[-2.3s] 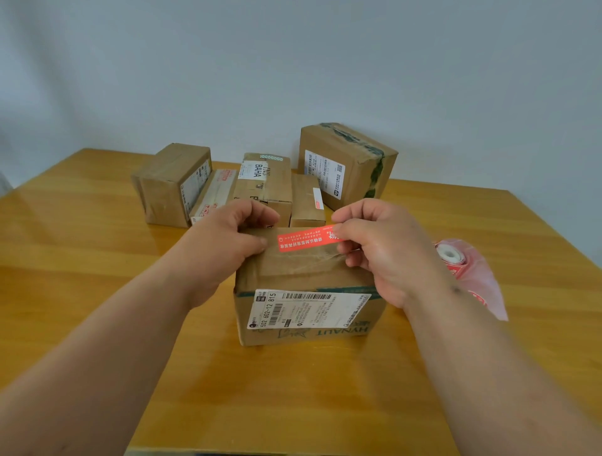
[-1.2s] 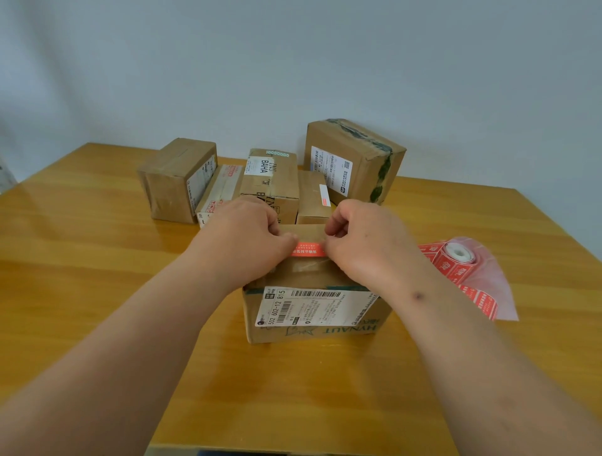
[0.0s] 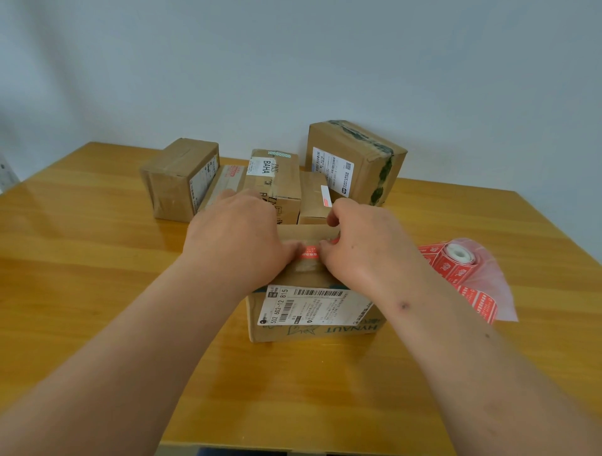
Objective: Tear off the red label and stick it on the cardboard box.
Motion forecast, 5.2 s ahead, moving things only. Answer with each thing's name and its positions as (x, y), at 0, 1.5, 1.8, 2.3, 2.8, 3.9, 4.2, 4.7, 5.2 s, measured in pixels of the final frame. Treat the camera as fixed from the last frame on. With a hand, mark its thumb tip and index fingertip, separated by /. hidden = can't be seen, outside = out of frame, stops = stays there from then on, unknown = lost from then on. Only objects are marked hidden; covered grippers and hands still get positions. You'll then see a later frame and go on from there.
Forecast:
HYNAUT cardboard box: (315, 285) (315, 285) (315, 285) (319, 287) (319, 296) (296, 276) (322, 274) stops
roll of red labels: (457, 264) (457, 264) (457, 264) (457, 264) (457, 264) (457, 264) (457, 264) (455, 284) (462, 305)
left hand: (312, 234)/(272, 240) (295, 241)/(286, 219) (255, 234)/(283, 213) (287, 238)/(292, 220) (289, 269)/(289, 231) (251, 220)/(231, 214) (332, 197)/(330, 175) (412, 239)/(415, 234) (449, 267)/(437, 255)
right hand: (317, 234)/(325, 217) (325, 243)/(338, 213) (353, 236)/(341, 214) (332, 236)/(336, 217) (343, 295)/(341, 235) (358, 223)/(353, 224) (425, 224)/(424, 232) (464, 296)/(454, 283) (447, 290)/(442, 266)

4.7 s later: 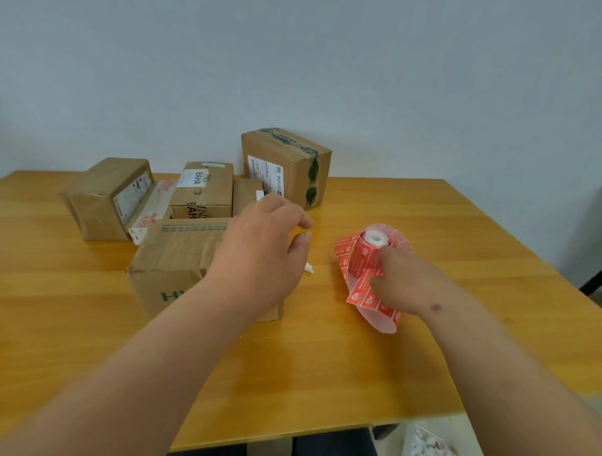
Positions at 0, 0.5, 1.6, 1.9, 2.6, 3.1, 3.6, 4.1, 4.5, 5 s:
roll of red labels: (369, 265) (357, 280) (351, 281) (348, 281) (347, 279) (349, 277) (348, 277) (348, 278) (347, 278) (352, 275)
red label: hidden hidden hidden hidden hidden (318, 267) (314, 267) (314, 264) (312, 259) (320, 254)
left hand: (307, 227)/(312, 222) (345, 248)/(341, 240) (341, 244)/(329, 257) (341, 242)/(326, 258) (340, 238)/(328, 258) (339, 227)/(328, 252) (332, 234)/(323, 252) (337, 244)/(319, 259) (329, 235)/(318, 252) (338, 233)/(327, 253)
right hand: (378, 275)/(373, 265) (348, 269)/(344, 249) (329, 262)/(343, 267) (327, 261)/(340, 268) (329, 255)/(343, 262) (325, 262)/(337, 261) (320, 260)/(336, 263) (321, 262)/(339, 260) (321, 259)/(332, 257) (321, 268)/(321, 257)

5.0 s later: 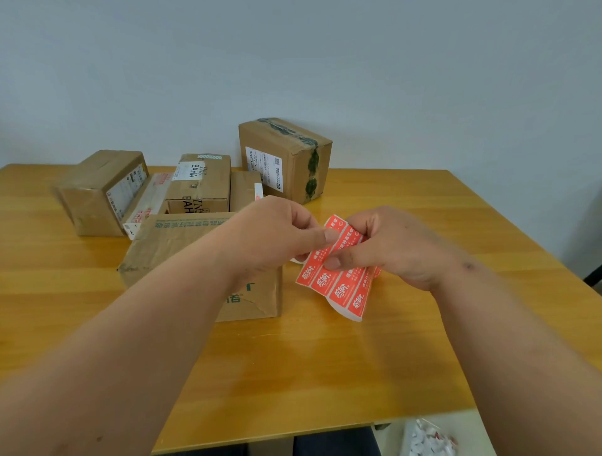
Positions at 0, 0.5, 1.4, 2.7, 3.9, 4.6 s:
red label: (320, 250) (317, 239) (317, 232) (297, 206) (286, 198) (279, 200)
left hand: (339, 228)/(327, 249) (330, 220)/(320, 239) (327, 225)/(316, 238) (307, 200)/(302, 217) (283, 205)/(291, 205) (280, 207)/(288, 208)
right hand: (320, 265)/(321, 253) (316, 256)/(320, 238) (315, 252)/(324, 229) (316, 227)/(327, 182) (286, 206)/(278, 215) (278, 210)/(271, 219)

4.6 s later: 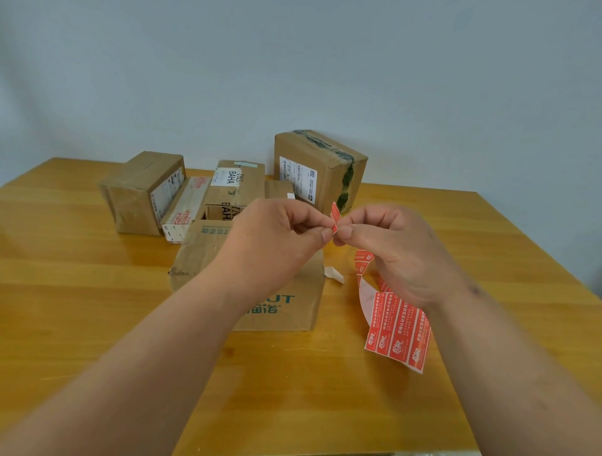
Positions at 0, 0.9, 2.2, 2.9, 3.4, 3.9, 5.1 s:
red label: (335, 218) (339, 223) (324, 220) (227, 215) (239, 230) (235, 240) (242, 245)
left hand: (335, 225)/(342, 226) (339, 227)/(345, 235) (294, 208)/(302, 223) (199, 210)/(206, 214) (218, 213)/(218, 225) (216, 228)/(223, 237) (231, 225)/(216, 220)
right hand: (334, 228)/(325, 236) (332, 233)/(332, 242) (330, 205)/(322, 214) (244, 204)/(248, 207) (250, 217)/(250, 220) (253, 226)/(249, 231) (250, 229)/(250, 233)

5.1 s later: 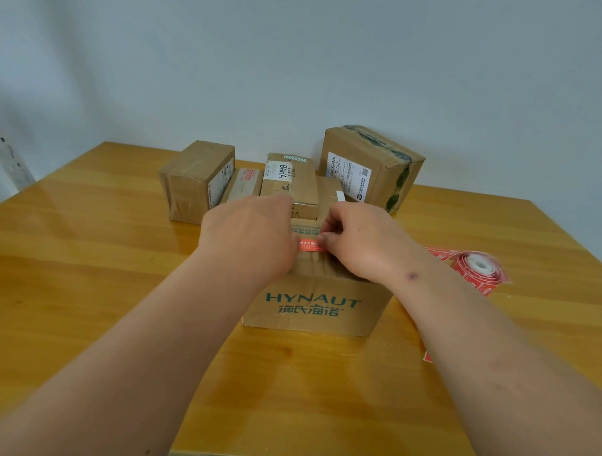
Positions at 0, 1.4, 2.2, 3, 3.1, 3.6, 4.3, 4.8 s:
HYNAUT cardboard box: (313, 281) (313, 281) (313, 281) (276, 280) (237, 273) (169, 242) (201, 252) (201, 252)
roll of red labels: (475, 274) (475, 274) (475, 274) (475, 274) (475, 274) (475, 274) (513, 317) (514, 315)
red label: (309, 244) (311, 247) (311, 248) (283, 243) (260, 238) (156, 214) (188, 218) (188, 218)
red label: hidden hidden hidden hidden hidden hidden (445, 337) (421, 315)
left hand: (299, 223)/(284, 217) (272, 227)/(279, 215) (275, 228)/(277, 217) (288, 213)/(269, 204) (284, 204)/(263, 197) (263, 224)/(260, 188) (423, 302)/(426, 289) (440, 280)/(431, 293)
right hand: (317, 229)/(317, 232) (334, 228)/(330, 221) (337, 235)/(329, 228) (292, 283)/(309, 219) (260, 280)/(270, 223) (331, 242)/(321, 234) (467, 313)/(445, 299) (438, 287)/(438, 289)

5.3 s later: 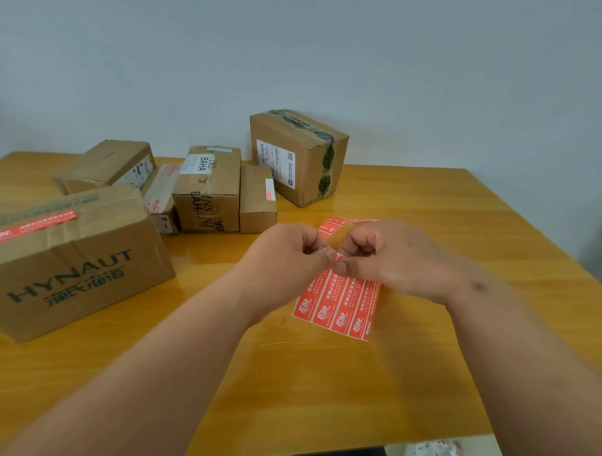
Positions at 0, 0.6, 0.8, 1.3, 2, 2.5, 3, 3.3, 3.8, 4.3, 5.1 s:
roll of red labels: (348, 282) (341, 279) (340, 279) (343, 278) (348, 277) (349, 276) (354, 277) (352, 275) (357, 277) (361, 281) (366, 280)
red label: (311, 291) (308, 287) (308, 288) (311, 280) (316, 276) (318, 271) (324, 265) (322, 264) (323, 255) (322, 258) (308, 242)
left hand: (336, 245)/(329, 264) (329, 243)/(319, 265) (328, 242)/(320, 265) (330, 243)/(316, 263) (333, 237)/(326, 260) (332, 245)/(328, 264) (338, 245)/(328, 264) (332, 243)/(325, 263) (334, 235)/(328, 254) (332, 246)/(328, 261) (311, 233)/(313, 249)
right hand: (328, 264)/(340, 265) (321, 263)/(334, 266) (321, 263)/(333, 266) (320, 267)/(339, 263) (321, 275)/(330, 266) (321, 274)/(335, 269) (324, 277)/(328, 267) (323, 274)/(327, 264) (326, 281)/(326, 263) (327, 279)/(327, 270) (339, 267)/(339, 261)

